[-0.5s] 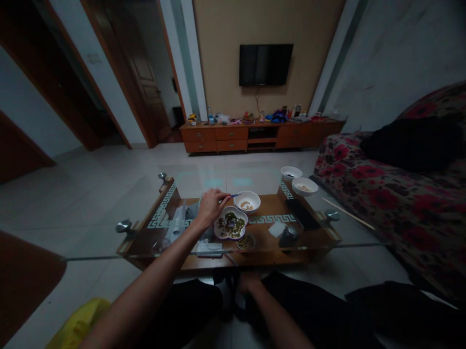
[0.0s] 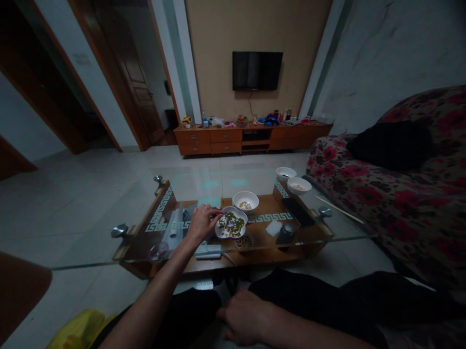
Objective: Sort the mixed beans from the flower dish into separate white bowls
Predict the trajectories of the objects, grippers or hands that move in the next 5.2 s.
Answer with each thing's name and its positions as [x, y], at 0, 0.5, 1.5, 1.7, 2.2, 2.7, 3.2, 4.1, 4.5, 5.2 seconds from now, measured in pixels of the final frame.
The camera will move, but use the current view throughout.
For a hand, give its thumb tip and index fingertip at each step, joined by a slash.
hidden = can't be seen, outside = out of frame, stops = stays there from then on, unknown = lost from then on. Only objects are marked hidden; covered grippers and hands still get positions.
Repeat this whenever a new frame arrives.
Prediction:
blue tweezers: [219, 214] [228, 224] [218, 222] [216, 217] [214, 214] [219, 220] [230, 227] [232, 231] [232, 224] [229, 229]
left hand: [221, 216]/[222, 214] [226, 226]/[227, 226] [215, 225]/[216, 226] [214, 219]/[213, 219] [213, 215]/[215, 214] [216, 221]/[217, 221] [229, 227]/[230, 227] [229, 232]/[229, 235] [228, 223]/[230, 223] [227, 229]/[229, 228]

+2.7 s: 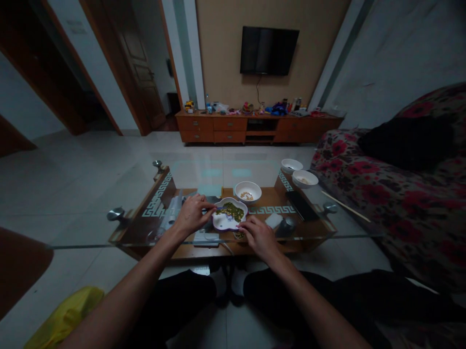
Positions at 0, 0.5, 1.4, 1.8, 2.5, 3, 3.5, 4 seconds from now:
blue tweezers: [218, 208] [230, 216] [231, 220] [231, 214] [228, 218] stops
left hand: [215, 209]/[216, 209] [228, 216]/[229, 216] [227, 221]/[228, 223] [228, 211]/[229, 212] [226, 218]/[228, 217] [223, 220]/[226, 220] stops
right hand: [241, 228]/[237, 228] [231, 261]/[226, 261] [217, 306]/[220, 303] [216, 306]/[218, 302] [219, 304]/[222, 302] stops

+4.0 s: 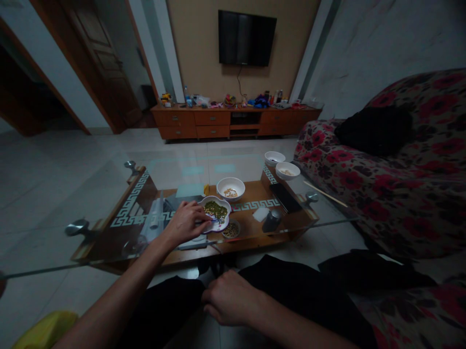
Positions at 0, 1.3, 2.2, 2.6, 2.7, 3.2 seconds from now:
blue tweezers: [213, 219] [215, 218] [214, 216] [218, 194] [214, 194] [185, 223]
left hand: [209, 222]/[212, 222] [212, 219]/[214, 217] [212, 216]/[214, 216] [213, 197]/[214, 196] [213, 197]/[213, 196] [186, 226]/[187, 225]
right hand: [207, 311]/[210, 307] [207, 312]/[211, 307] [208, 313]/[211, 307] [192, 327]/[198, 316] [186, 326]/[191, 314] [201, 240]/[194, 225]

